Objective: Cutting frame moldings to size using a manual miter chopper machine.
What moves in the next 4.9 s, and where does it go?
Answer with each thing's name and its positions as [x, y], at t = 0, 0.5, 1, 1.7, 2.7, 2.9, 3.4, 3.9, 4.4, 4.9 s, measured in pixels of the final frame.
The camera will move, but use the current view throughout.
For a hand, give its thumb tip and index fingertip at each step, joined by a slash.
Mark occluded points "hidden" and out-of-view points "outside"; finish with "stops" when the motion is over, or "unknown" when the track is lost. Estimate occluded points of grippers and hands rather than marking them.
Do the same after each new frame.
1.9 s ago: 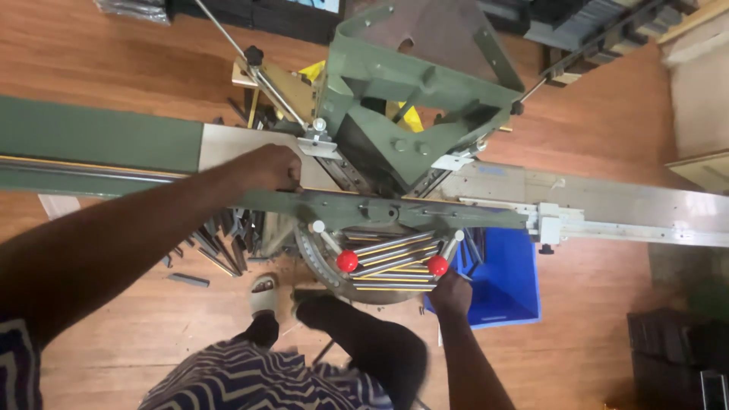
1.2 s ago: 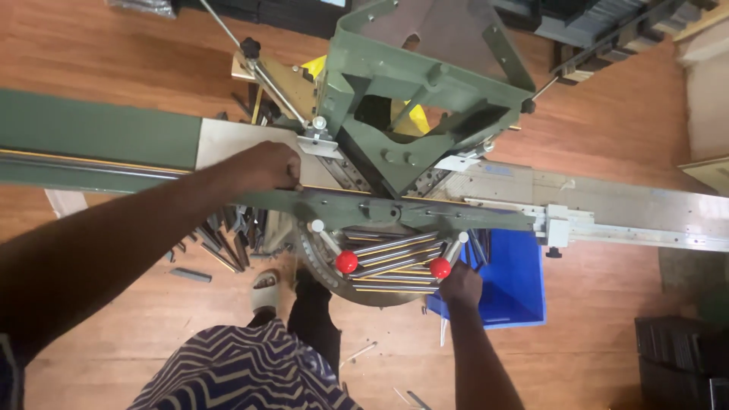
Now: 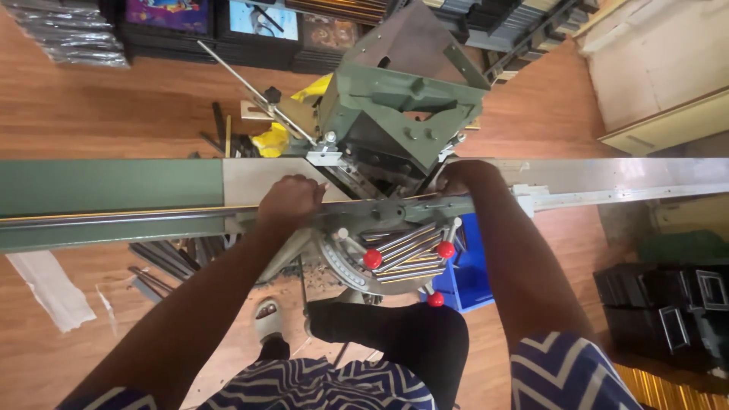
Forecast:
long black and gold molding strip: [194, 213] [197, 208] [224, 212] [254, 215] [240, 221] [240, 220] [250, 220] [248, 219] [209, 228] [176, 232]
lever with red knob: [435, 300] hidden hidden [441, 312] [455, 285] [454, 286] [461, 264] [454, 286] [434, 314] [434, 314]
short cut molding piece: [433, 195] [445, 266] [409, 279] [412, 287] stops
left hand: [326, 187]/[311, 196] [325, 185]/[312, 190] [298, 203]/[303, 197] [293, 208]/[297, 206] [306, 220]/[296, 215] [306, 217]/[299, 213] [307, 217]/[300, 214] [309, 217]/[303, 212] [327, 207]/[304, 214] [320, 209]/[306, 211]
right hand: [447, 194]/[443, 189] [433, 279]/[433, 271] [428, 277]/[421, 288] [429, 308]/[444, 301] [432, 282]/[439, 278] [431, 282]/[441, 278] [438, 260]/[446, 259] [434, 276]/[443, 274] [490, 232]/[493, 234] [441, 210]/[435, 206]

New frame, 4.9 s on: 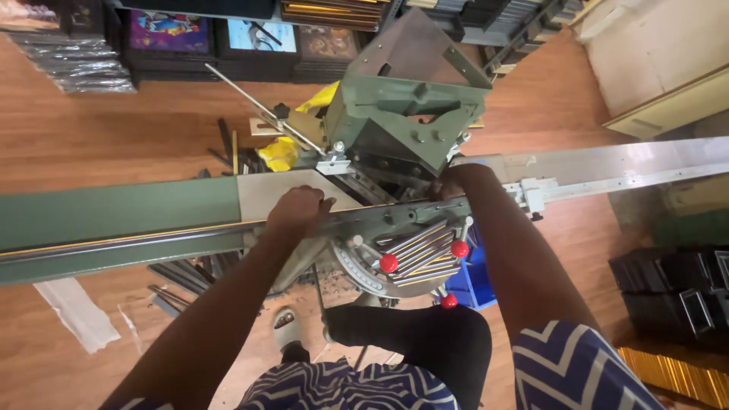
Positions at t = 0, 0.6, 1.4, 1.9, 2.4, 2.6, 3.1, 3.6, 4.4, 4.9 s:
long black and gold molding strip: [199, 231] [213, 232] [238, 233] [270, 224] [264, 230] [262, 229] [258, 226] [261, 227] [242, 230] [224, 240]
lever with red knob: [449, 302] [449, 302] [453, 314] [452, 298] [465, 287] [466, 284] [465, 281] [474, 260] [458, 299] [460, 302]
short cut molding piece: [439, 199] [470, 279] [430, 283] stops
left hand: [333, 203]/[319, 206] [332, 204]/[322, 206] [279, 222]/[282, 217] [330, 214]/[335, 209] [327, 223]/[319, 216] [330, 224]/[318, 216] [330, 221]/[316, 212] [330, 222]/[316, 215] [351, 203]/[330, 211] [348, 206]/[329, 214]
right hand: [450, 199]/[442, 196] [464, 290]/[463, 285] [463, 309]/[454, 317] [433, 298]/[444, 289] [447, 276]/[454, 271] [446, 277]/[451, 271] [447, 271]/[456, 271] [455, 260]/[459, 255] [459, 281]/[462, 284] [453, 207]/[446, 202]

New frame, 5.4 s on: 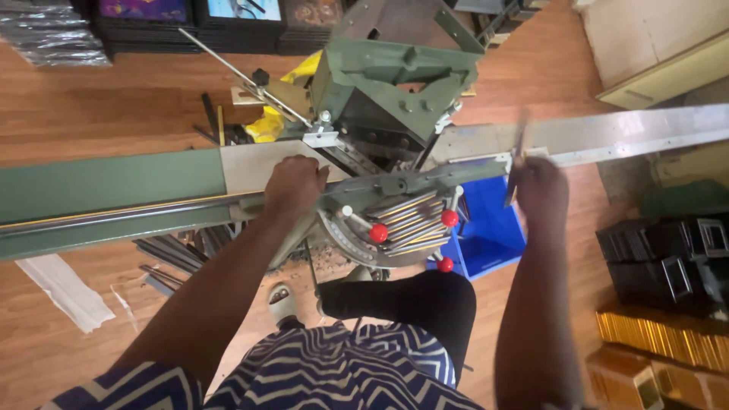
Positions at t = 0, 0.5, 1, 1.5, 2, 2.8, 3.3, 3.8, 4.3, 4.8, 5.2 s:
long black and gold molding strip: [199, 205] [209, 210] [220, 205] [240, 198] [231, 209] [234, 199] [233, 202] [203, 213] [196, 211] [188, 213] [190, 213]
lever with red knob: [445, 264] [444, 269] [442, 274] [437, 263] [450, 248] [454, 233] [459, 232] [436, 274] stops
short cut molding piece: [518, 159] [417, 252] [407, 256] stops
short cut molding piece: hidden hidden hidden hidden hidden hidden hidden [423, 170] [428, 172] [482, 149] [408, 238]
left hand: [329, 170]/[314, 176] [327, 185]/[328, 182] [267, 194]/[271, 191] [302, 184]/[313, 180] [306, 199]/[292, 192] [304, 190]/[293, 187] [305, 189]/[297, 186] [325, 174]/[304, 190] [323, 174]/[304, 186] [319, 176]/[301, 186] [314, 186]/[306, 186]
right hand: [511, 168]/[511, 182] [419, 242]/[413, 251] [443, 276]/[435, 291] [416, 264]/[427, 252] [427, 246]/[440, 241] [436, 238]/[442, 230] [437, 236]/[444, 228] [449, 246]/[455, 234] [430, 177]/[425, 167] [489, 159]/[496, 164] [405, 241]/[399, 249]

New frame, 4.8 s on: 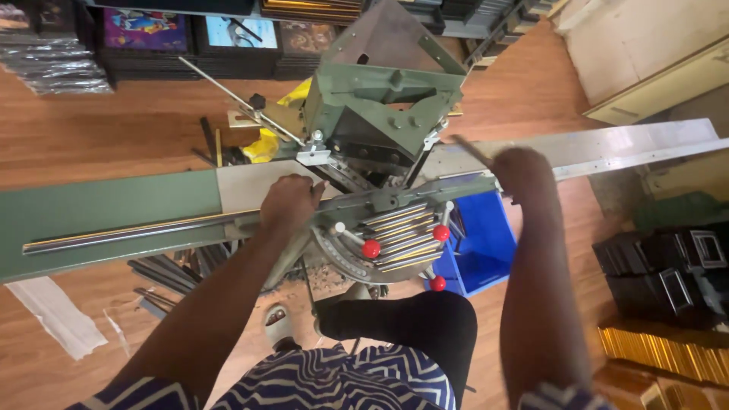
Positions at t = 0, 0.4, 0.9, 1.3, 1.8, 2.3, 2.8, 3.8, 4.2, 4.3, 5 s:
long black and gold molding strip: [199, 222] [201, 223] [255, 212] [308, 200] [316, 208] [308, 212] [306, 209] [276, 212] [274, 211] [272, 211] [264, 216]
lever with red knob: [437, 284] [437, 286] [436, 289] [434, 284] [442, 280] [454, 258] [456, 251] [434, 280] [440, 278] [440, 278] hidden
short cut molding piece: [481, 158] [413, 247] [403, 231] stops
short cut molding piece: hidden hidden hidden hidden hidden hidden hidden [425, 184] [429, 181] [427, 180] [436, 250]
left hand: [325, 186]/[308, 195] [320, 196]/[312, 197] [261, 201]/[261, 201] [300, 199]/[308, 195] [311, 206]/[310, 203] [308, 214]/[293, 209] [308, 210]/[295, 205] [323, 185]/[301, 202] [319, 184]/[300, 197] [316, 184]/[297, 196] [311, 190]/[296, 198]
right hand: [488, 166]/[495, 172] [410, 247]/[404, 255] [442, 279]/[439, 292] [442, 276]/[444, 280] [433, 269]/[439, 267] [440, 259]/[445, 251] [441, 248]/[444, 244] [440, 266]/[445, 268] [440, 157]/[435, 153] [443, 156]/[438, 151] [432, 260]/[426, 264]

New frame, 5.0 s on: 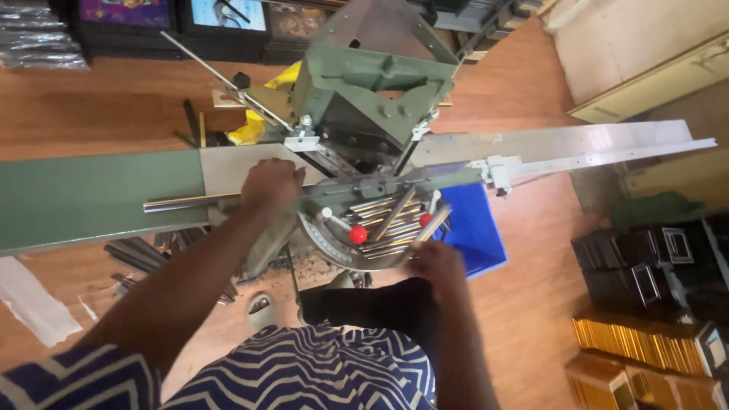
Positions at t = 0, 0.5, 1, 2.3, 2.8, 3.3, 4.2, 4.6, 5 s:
long black and gold molding strip: [256, 196] [320, 183] [338, 182] [327, 196] [329, 192] [322, 198] [284, 192] stops
lever with red knob: hidden hidden [424, 272] [435, 253] [432, 250] [438, 246] [450, 239] hidden hidden
short cut molding piece: [427, 232] [401, 229] [395, 225] stops
left hand: [304, 172]/[289, 179] [304, 183]/[310, 178] [285, 191]/[291, 185] [279, 205]/[271, 202] [280, 204]/[271, 200] [276, 206]/[273, 206] [282, 184]/[267, 189] stops
right hand: [422, 243]/[417, 248] [406, 236]/[403, 251] [416, 280]/[409, 288] [423, 251]/[427, 242] [420, 247]/[424, 240] [417, 241]/[425, 238] [430, 243]/[431, 231] [434, 145]/[429, 135] [415, 172]/[405, 160]

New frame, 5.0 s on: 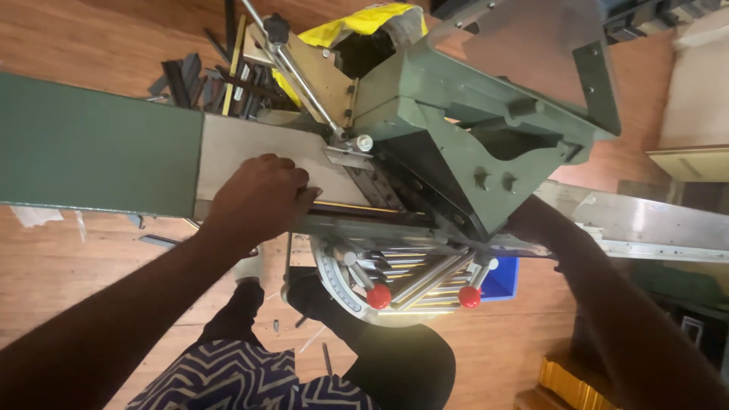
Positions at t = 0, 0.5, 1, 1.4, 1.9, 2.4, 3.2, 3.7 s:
long black and gold molding strip: [313, 205] [317, 209] [338, 214] [378, 222] [378, 224] [383, 226] [401, 228] [560, 275]
left hand: [316, 196]/[296, 199] [315, 201]/[297, 198] [313, 209]/[306, 204] [307, 212]/[308, 207] [305, 216]/[306, 210] [305, 213]/[306, 213] [308, 214]/[307, 210] [548, 283]/[539, 257]
right hand: [484, 220]/[478, 197] [493, 229]/[487, 200] [551, 258]/[547, 265] [463, 325]/[484, 310] [455, 287]/[461, 281] [458, 287]/[462, 282] [456, 286]/[460, 280] [447, 282]/[458, 273]

